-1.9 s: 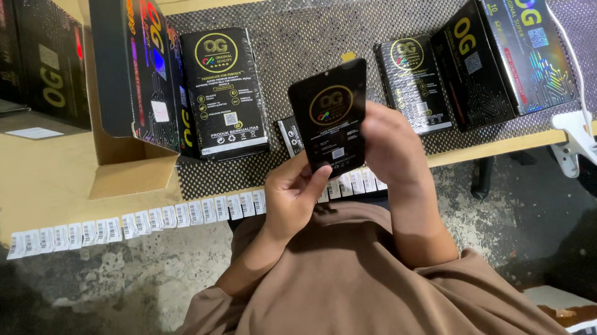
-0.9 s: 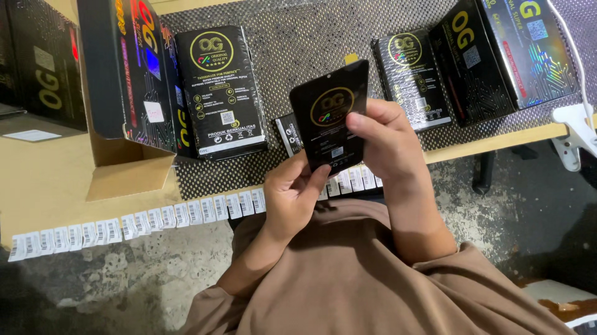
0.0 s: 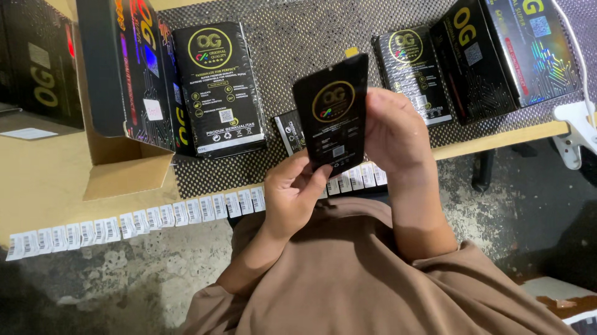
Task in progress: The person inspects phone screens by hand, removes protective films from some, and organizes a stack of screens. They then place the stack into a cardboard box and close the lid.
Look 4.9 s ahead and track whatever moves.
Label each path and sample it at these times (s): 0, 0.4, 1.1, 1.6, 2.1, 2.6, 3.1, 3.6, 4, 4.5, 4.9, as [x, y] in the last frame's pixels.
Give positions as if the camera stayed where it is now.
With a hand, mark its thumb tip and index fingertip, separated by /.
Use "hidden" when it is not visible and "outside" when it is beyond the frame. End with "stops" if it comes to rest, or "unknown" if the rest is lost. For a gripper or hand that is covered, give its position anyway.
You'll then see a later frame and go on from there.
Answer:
phone screen with printed film: [332, 116] [336, 119] [342, 120] [325, 114] [326, 110] [304, 111] [287, 110] [314, 125] [324, 133] [330, 137] [324, 142]
small white barcode label: hidden hidden hidden hidden hidden hidden [377, 172] [377, 172] [393, 181] [328, 168] [319, 165]
left hand: [327, 169]/[324, 151] [331, 167]/[328, 146] [333, 166]/[330, 141] [324, 166]/[321, 145] [321, 165]/[321, 147] [336, 168]/[319, 105] [300, 181]/[318, 118] [320, 199]/[346, 141] [322, 210]/[345, 148] [319, 206]/[332, 164] [313, 204]/[336, 162]
right hand: [372, 103]/[350, 92] [346, 112]/[342, 93] [362, 94]/[353, 80] [340, 132]/[338, 124] [370, 128]/[338, 125] [328, 170]/[318, 129] [350, 246]/[330, 249] [411, 179]/[409, 194] [395, 170]/[387, 178] [322, 157]/[346, 158] [325, 161]/[373, 142]

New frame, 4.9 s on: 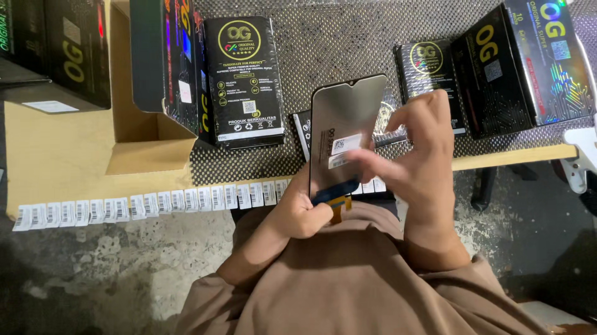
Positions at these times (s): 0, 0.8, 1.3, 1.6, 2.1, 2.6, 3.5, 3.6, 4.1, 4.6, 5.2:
phone screen with printed film: [343, 140] [317, 118] [358, 140] [409, 139] [460, 148] [473, 155] [419, 142] [406, 153] hidden hidden hidden
black OG packaging sleeve: [303, 135] [303, 135] [303, 135] [303, 135] [355, 124] [359, 163] [379, 161] [380, 161] [439, 105] [440, 94] [419, 81]
black OG packaging sleeve: [243, 79] [243, 79] [243, 79] [243, 79] [243, 79] [243, 79] [243, 79] [243, 79] [243, 79] [240, 75] [249, 102]
small white barcode label: [343, 159] [323, 138] [361, 156] hidden hidden hidden hidden hidden hidden hidden hidden
left hand: [327, 201]/[354, 160] [321, 190]/[338, 128] [354, 214]/[367, 150] [364, 181]/[381, 133] [399, 169]/[378, 106] [372, 203]/[370, 126] [390, 187]/[365, 112] [386, 188]/[361, 111] [343, 164]/[346, 143] [262, 133]/[274, 102] [248, 142]/[265, 128]
right hand: [345, 157]/[394, 143] [376, 204]/[348, 211] [411, 258]/[359, 193] [379, 195]/[397, 145] [450, 162]/[469, 137] [468, 167]/[490, 145] [429, 181]/[443, 130] [421, 203]/[445, 130] [423, 150]/[458, 100] [442, 122]/[475, 79] [394, 126]/[433, 83]

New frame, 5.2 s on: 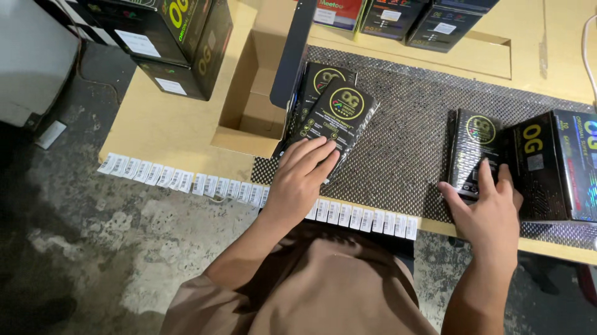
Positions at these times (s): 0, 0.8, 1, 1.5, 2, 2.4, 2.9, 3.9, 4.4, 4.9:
black OG packaging sleeve: [477, 154] [499, 149] stops
black OG packaging sleeve: [333, 128] [408, 190] [420, 190] [418, 210] [428, 194] [414, 164] [443, 163] stops
phone screen with orange flex cable: hidden hidden hidden hidden [514, 231] [500, 225] [415, 220] [387, 155] [385, 154] [376, 146]
left hand: [319, 160]/[337, 153] [382, 213]/[398, 218] [381, 242]/[405, 213] [383, 232]/[410, 178] [390, 222]/[417, 170] [380, 187]/[399, 166] [399, 240]/[421, 226] [371, 187]/[398, 156] [365, 210]/[392, 151] [355, 203]/[379, 138]
right hand: [442, 186]/[483, 161] [463, 191]/[470, 170] [475, 196]/[494, 193] [466, 224]/[445, 217] [539, 244]/[515, 223] [551, 246]/[537, 239] [461, 203]/[442, 176] [380, 242]/[368, 239] [374, 244]/[372, 236] [378, 265]/[371, 258]

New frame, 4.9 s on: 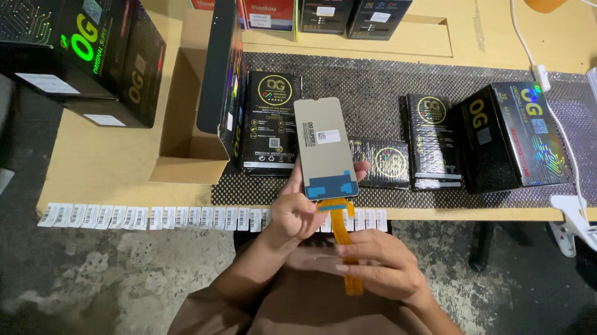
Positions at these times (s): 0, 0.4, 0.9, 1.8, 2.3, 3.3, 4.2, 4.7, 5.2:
phone screen with orange flex cable: [326, 149] [345, 159] [339, 158] [359, 193] [346, 174] [347, 155] [349, 158] [374, 147] [371, 168]
clear printed protective film: hidden hidden hidden hidden hidden hidden hidden [374, 147] [371, 168]
left hand: [315, 210]/[329, 140] [346, 231]/[346, 164] [353, 222]/[351, 175] [361, 247]/[369, 204] [356, 229]/[352, 173] [359, 219]/[351, 168] [357, 222]/[353, 159] [357, 194]/[351, 152] [352, 223]/[352, 215]
right hand: [346, 270]/[338, 265] [373, 225]/[383, 194] [364, 213]/[426, 154] [370, 214]/[405, 161] [374, 226]/[374, 213] [365, 218]/[364, 196] [376, 215]/[365, 189] [358, 197]/[353, 169] [386, 171]/[379, 145]

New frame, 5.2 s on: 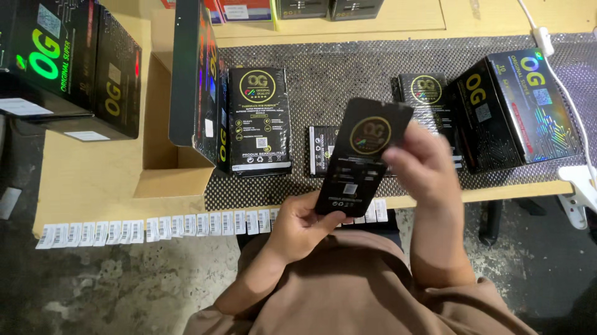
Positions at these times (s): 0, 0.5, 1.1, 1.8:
phone screen with orange flex cable: [362, 158] [361, 160] [346, 141] [341, 131]
clear printed protective film: [362, 158] [361, 160] [355, 230] [374, 227]
left hand: [348, 216]/[346, 208] [353, 219]/[354, 202] [338, 210]/[339, 198] [318, 201]/[329, 174]
right hand: [378, 160]/[369, 133] [385, 120]/[393, 119] [375, 258]/[378, 253] [419, 235]/[428, 234]

